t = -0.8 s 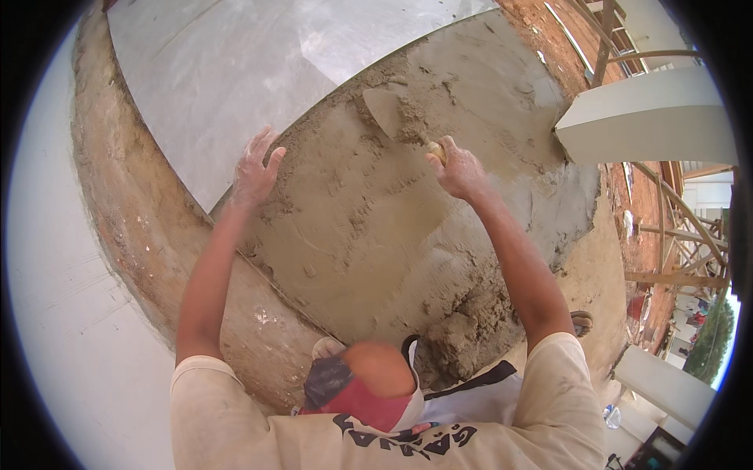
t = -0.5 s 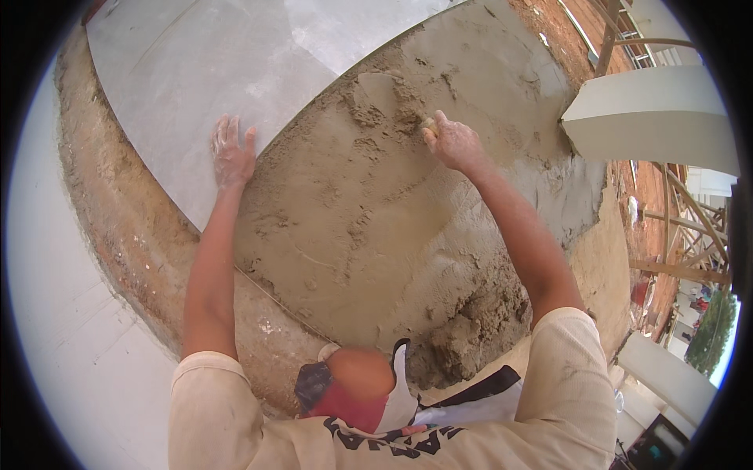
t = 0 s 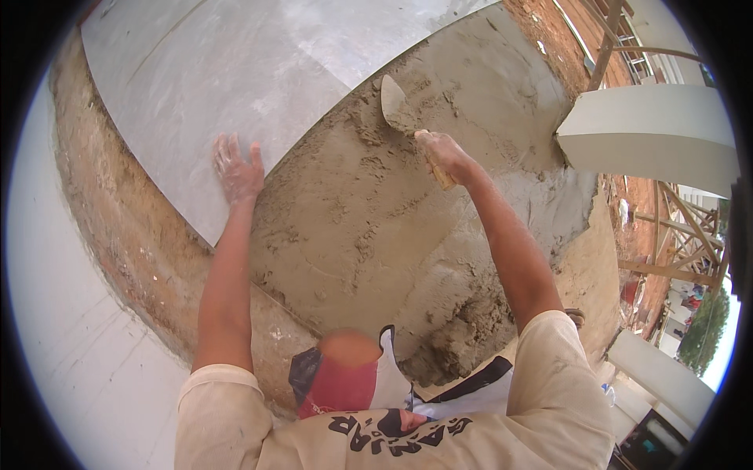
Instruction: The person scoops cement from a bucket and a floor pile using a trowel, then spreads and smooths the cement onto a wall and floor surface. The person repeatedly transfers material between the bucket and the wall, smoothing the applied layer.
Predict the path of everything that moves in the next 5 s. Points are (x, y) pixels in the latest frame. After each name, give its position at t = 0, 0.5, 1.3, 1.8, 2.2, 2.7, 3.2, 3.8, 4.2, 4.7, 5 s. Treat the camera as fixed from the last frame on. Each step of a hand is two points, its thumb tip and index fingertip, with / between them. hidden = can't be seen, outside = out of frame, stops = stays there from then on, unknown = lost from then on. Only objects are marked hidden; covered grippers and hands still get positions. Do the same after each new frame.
metal trowel with wooden handle: (406, 120) (362, 152) (338, 174) (401, 118) (434, 104) (377, 178) (458, 261) (490, 324) (489, 322) (481, 221) (423, 175)
right hand: (420, 134)/(420, 148) (378, 176)/(393, 181) (357, 201)/(373, 196) (419, 142)/(433, 138) (449, 125)/(461, 131) (399, 203)/(411, 204) (476, 293)/(484, 286) (493, 354)/(504, 349) (494, 353)/(491, 358) (488, 272)/(483, 261) (442, 239)/(447, 218)

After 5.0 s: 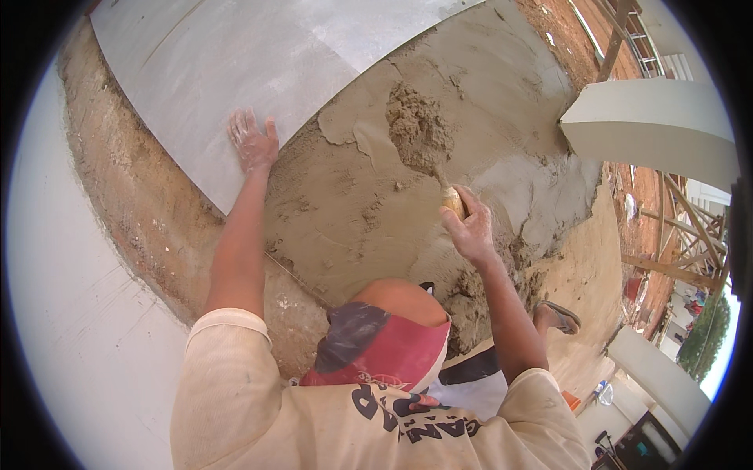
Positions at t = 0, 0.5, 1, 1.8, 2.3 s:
metal trowel with wooden handle: (428, 150) (362, 139) (396, 116) (438, 81) (438, 89)
right hand: (445, 210)/(450, 191) (390, 183)/(396, 164) (412, 138)/(423, 129) (455, 97)/(464, 89) (456, 107)/(466, 102)

